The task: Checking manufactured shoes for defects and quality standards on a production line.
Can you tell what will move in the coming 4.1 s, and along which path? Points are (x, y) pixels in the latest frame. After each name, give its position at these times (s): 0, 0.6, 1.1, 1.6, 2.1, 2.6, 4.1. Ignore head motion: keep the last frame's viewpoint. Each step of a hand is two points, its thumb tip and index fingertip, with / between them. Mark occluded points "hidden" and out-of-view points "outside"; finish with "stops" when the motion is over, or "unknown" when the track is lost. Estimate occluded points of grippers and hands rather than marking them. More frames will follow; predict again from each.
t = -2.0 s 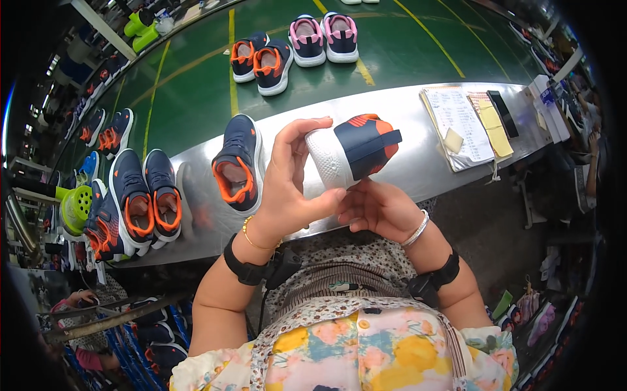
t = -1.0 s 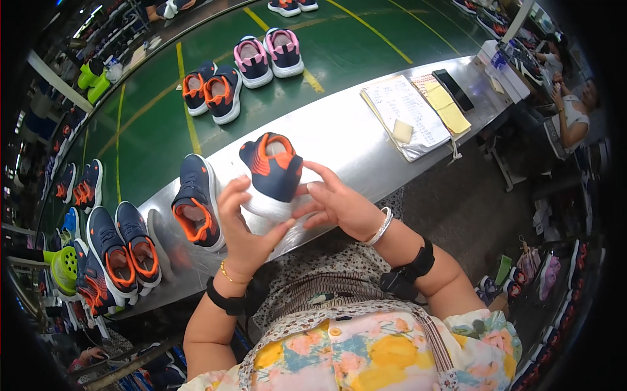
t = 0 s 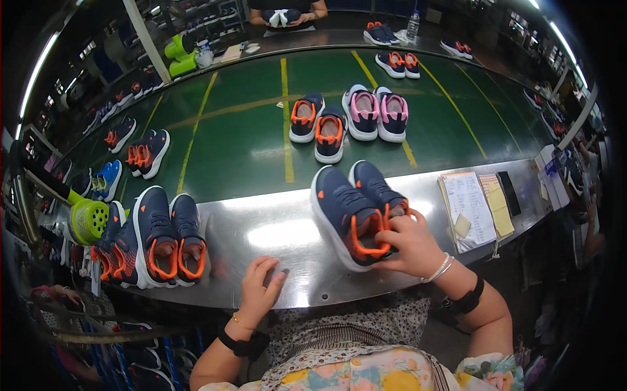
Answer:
navy and orange sneaker (first pair, right shoe): (379, 195) (486, 117) stops
navy and orange sneaker (first pair, left shoe): (348, 217) (464, 107) stops
pair of small navy and orange sneakers: (318, 126) (318, 126) (322, 116) (251, 126) (195, 138) stops
navy and pink sneaker (left shoe): (361, 111) (361, 111) (361, 111) (361, 111) (361, 111) (381, 111) (288, 238)
navy and pink sneaker (right shoe): (391, 114) (391, 114) (391, 114) (391, 114) (391, 114) (410, 110) (335, 237)
left hand: (284, 276)/(278, 262) (277, 277)/(270, 267) (276, 279)/(271, 269) (255, 276)/(254, 273) (253, 277)/(251, 275) (249, 273)/(244, 272) (244, 263)/(241, 263)
right hand: (381, 266)/(382, 240) (369, 152)/(358, 124) (346, 129)/(331, 106) (257, 132)/(260, 118) (327, 105)/(320, 81) (405, 119)/(407, 101) (381, 234)/(387, 225)

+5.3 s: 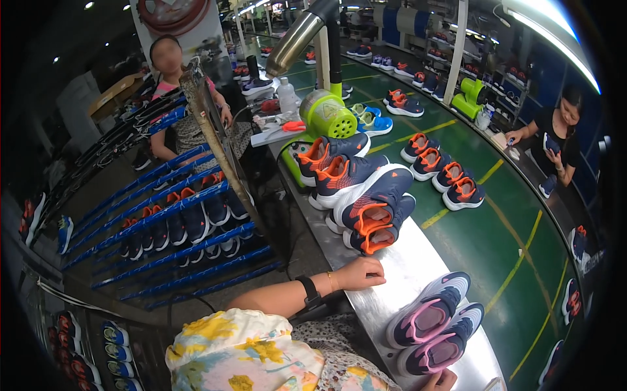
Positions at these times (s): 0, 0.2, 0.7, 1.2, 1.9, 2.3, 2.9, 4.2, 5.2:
left hand: (382, 283)/(379, 279) (382, 283)/(380, 279) (383, 282)/(381, 278) (367, 272)/(370, 269) (361, 259)/(362, 260) (360, 259)/(361, 259) (360, 258)/(361, 260) (379, 276)/(378, 275) (394, 294)/(393, 291)
right hand: (439, 372)/(443, 371) (439, 372)/(442, 371) (439, 372)/(443, 371) (428, 366)/(429, 367) (429, 362)/(430, 365) (430, 362)/(430, 365) (430, 363)/(430, 366) (433, 370)/(436, 368) (437, 371)/(442, 369)

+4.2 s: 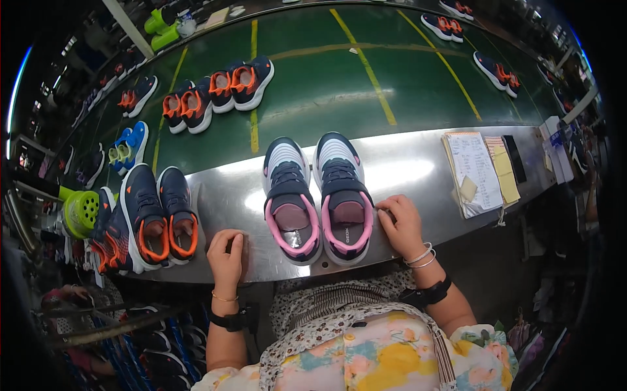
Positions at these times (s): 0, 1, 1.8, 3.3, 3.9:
left hand: (238, 237)/(238, 236) (266, 227)/(263, 226) stops
right hand: (383, 213)/(382, 208) (387, 208)/(389, 197) (387, 207)/(389, 197) (387, 207)/(389, 197) (384, 206)/(366, 180)

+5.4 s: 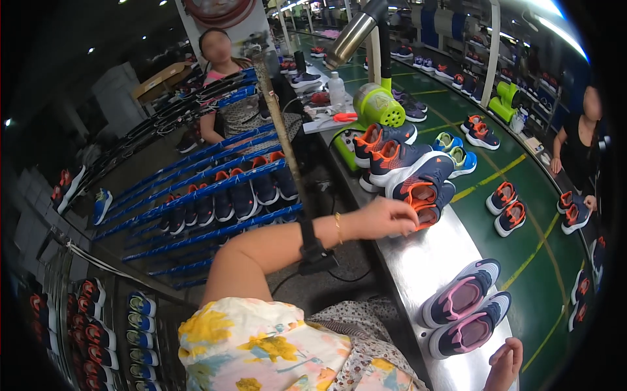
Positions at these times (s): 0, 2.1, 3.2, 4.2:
navy and pink sneaker (left shoe): (460, 294) (464, 291) (475, 277) (465, 289)
navy and pink sneaker (right shoe): (470, 326) (481, 332) (498, 320) (485, 317)
left hand: (410, 229)/(414, 226) (442, 295)/(454, 295) (434, 300)/(464, 278) (454, 287)/(456, 277)
right hand: (508, 352)/(507, 340) (467, 351)/(470, 338) (455, 350)/(485, 341) (482, 335)/(484, 333)

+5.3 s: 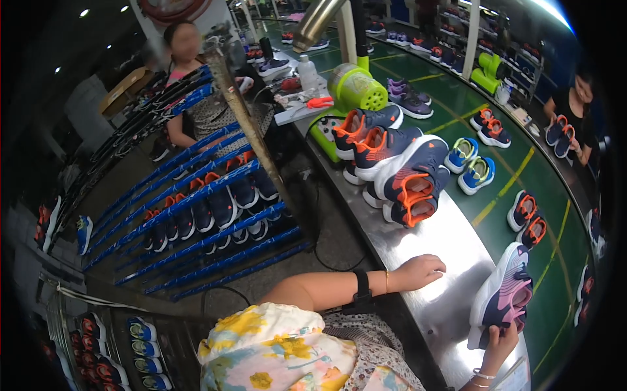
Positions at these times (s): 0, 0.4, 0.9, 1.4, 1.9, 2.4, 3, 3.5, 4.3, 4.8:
navy and pink sneaker (left shoe): (500, 290) (503, 297) (507, 287) (533, 294) (569, 315) stops
navy and pink sneaker (right shoe): (511, 311) (547, 283) (551, 275) (550, 316) hidden hidden hidden hidden hidden hidden
navy and orange sneaker (second pair, left shoe): (521, 210) (521, 210) (521, 210) (521, 210) (521, 210) (525, 212) (449, 267) (444, 271) stops
navy and orange sneaker (second pair, right shoe): (532, 231) (532, 231) (532, 231) (532, 231) (532, 231) (535, 233) (463, 286) (461, 297) (461, 295) (461, 292)
left hand: (439, 275)/(442, 269) (426, 270)/(427, 269) (421, 268)/(423, 268) (412, 266)/(415, 266) (413, 267)/(416, 266) (419, 271)/(420, 267) (444, 288)/(458, 257) (435, 286)/(458, 258) (444, 284)/(465, 272) (446, 285)/(462, 276)
right hand: (494, 326)/(501, 323) (537, 348)/(537, 313) (537, 337)/(535, 301) (519, 340)/(538, 328) (559, 282)/(570, 269) (523, 238)/(531, 235) (460, 322)/(473, 309) (464, 316)/(477, 309) (463, 306)/(482, 295) (463, 306)/(479, 289)

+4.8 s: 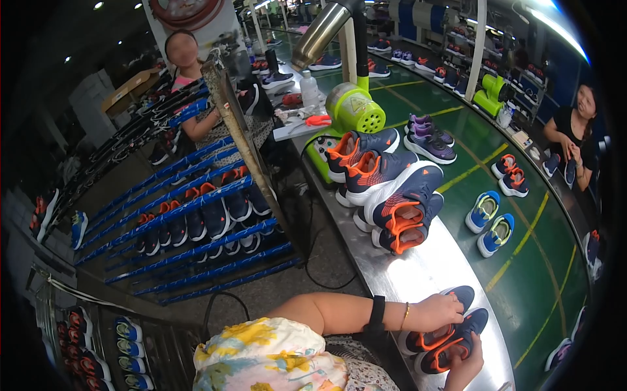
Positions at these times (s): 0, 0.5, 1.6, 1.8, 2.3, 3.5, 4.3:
navy and orange sneaker (second pair, left shoe): (438, 321) (437, 320) (450, 305) (453, 308) (453, 308) (463, 301) (465, 300)
navy and orange sneaker (second pair, right shoe): (454, 343) (453, 343) (466, 341) (466, 340) (464, 340) (477, 335) (481, 335)
left hand: (439, 328)/(457, 320) (431, 329)/(447, 295) (430, 305)/(442, 306) (431, 306)/(444, 308) (432, 308)/(444, 309) (429, 320)/(449, 288) (427, 316)/(450, 288)
right hand: (453, 349)/(472, 333) (455, 357)/(472, 345) (458, 358)/(463, 345) (459, 357)/(463, 345) (456, 359)/(462, 345) (447, 359)/(478, 347) (446, 366)/(478, 350)

